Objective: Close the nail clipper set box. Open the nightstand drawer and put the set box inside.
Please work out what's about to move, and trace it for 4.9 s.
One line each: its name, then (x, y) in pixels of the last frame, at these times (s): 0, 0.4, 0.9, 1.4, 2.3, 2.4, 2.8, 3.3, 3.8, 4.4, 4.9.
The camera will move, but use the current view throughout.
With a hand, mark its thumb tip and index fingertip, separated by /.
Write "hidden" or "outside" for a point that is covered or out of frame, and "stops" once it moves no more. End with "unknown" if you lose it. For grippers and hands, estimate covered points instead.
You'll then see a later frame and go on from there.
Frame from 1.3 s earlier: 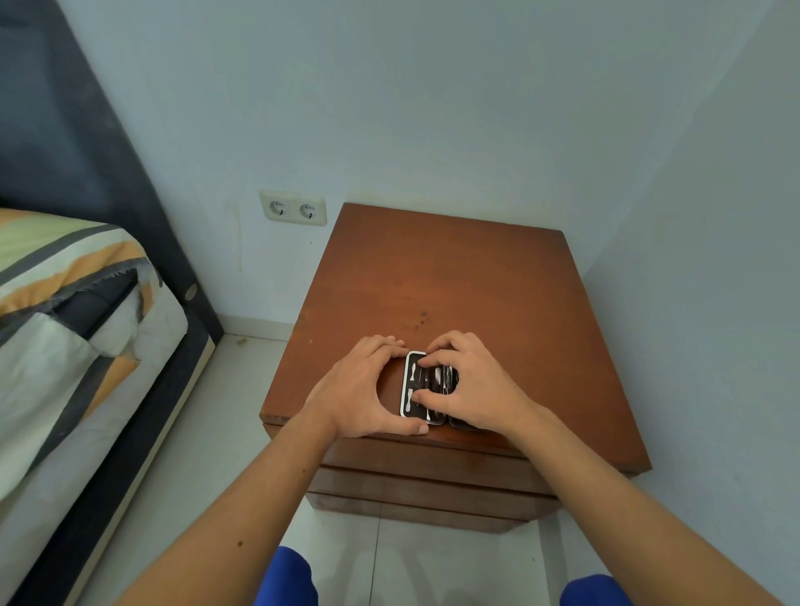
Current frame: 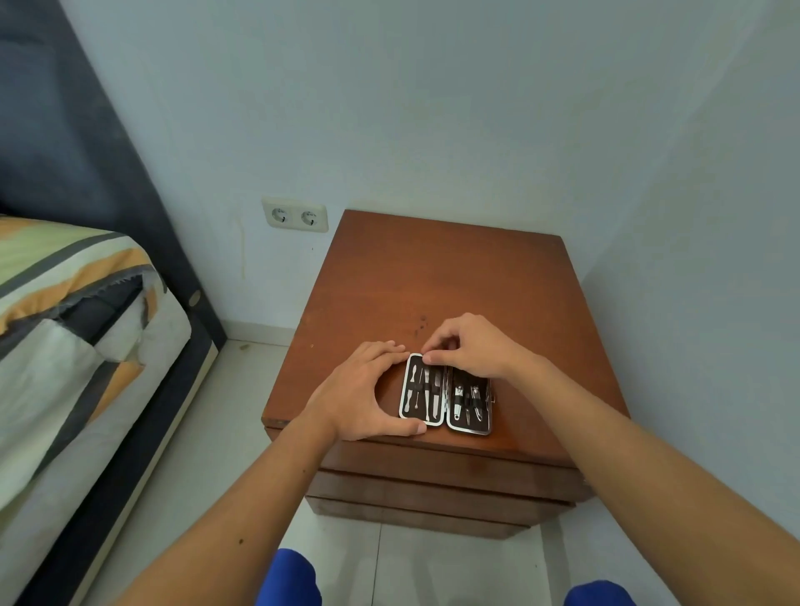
checkered manicure set case: (446, 394) (455, 387) (449, 393) (451, 393) (428, 380) stops
wooden nightstand drawer: (435, 465) (435, 465) (435, 465) (435, 465) (435, 465) (435, 465) (435, 465) (435, 465) (446, 472) (442, 548) (440, 605)
small metal tweezers: (426, 379) (448, 362) (454, 369) hidden hidden hidden hidden hidden hidden hidden hidden
left hand: (425, 423)/(409, 345) (427, 403)/(407, 348) (430, 435)/(409, 346) (429, 418)/(407, 349) (410, 382)/(406, 358) (408, 382)/(406, 360) (408, 385)/(408, 364) (402, 387)/(392, 353) (328, 458)/(285, 405) (300, 569)/(249, 504) outside/(229, 573)
right hand: (425, 357)/(422, 354) (464, 351)/(467, 353) (475, 367)/(471, 353) (489, 372)/(492, 365) (443, 387)/(439, 367) (438, 385)/(435, 367) (438, 390)/(435, 372) (452, 409)/(459, 369) (580, 464)/(644, 446) (605, 569)/(661, 541) outside

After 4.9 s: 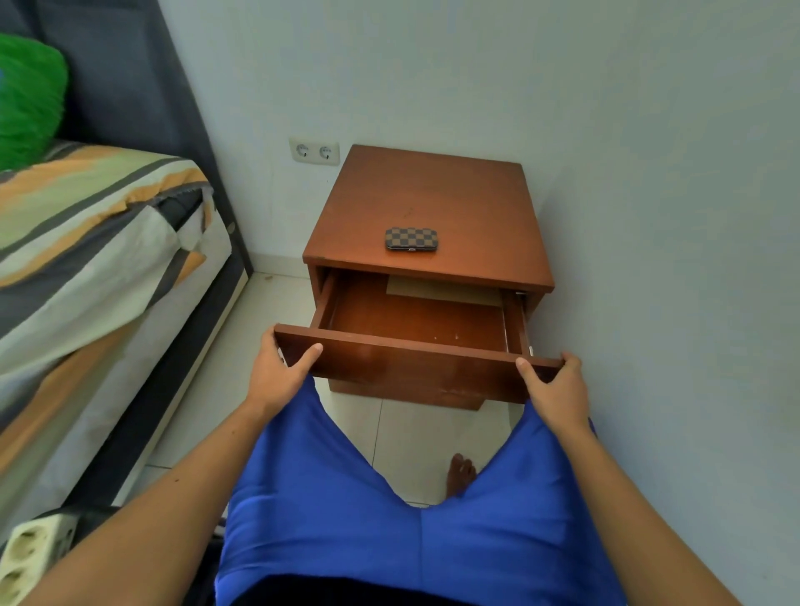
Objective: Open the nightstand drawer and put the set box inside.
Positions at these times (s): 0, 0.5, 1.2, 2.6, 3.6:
checkered manicure set case: (411, 240) (411, 240) (409, 240) (412, 336) hidden
wooden nightstand drawer: (416, 364) (416, 369) (414, 372) (414, 372) (418, 295)
left hand: (321, 347)/(288, 327) (322, 331)/(275, 312) (376, 231)/(359, 216) stops
right hand: (519, 359)/(562, 352) (516, 359)/(562, 345) (417, 247)/(423, 224) (418, 349)/(419, 319) (421, 306)/(443, 251)

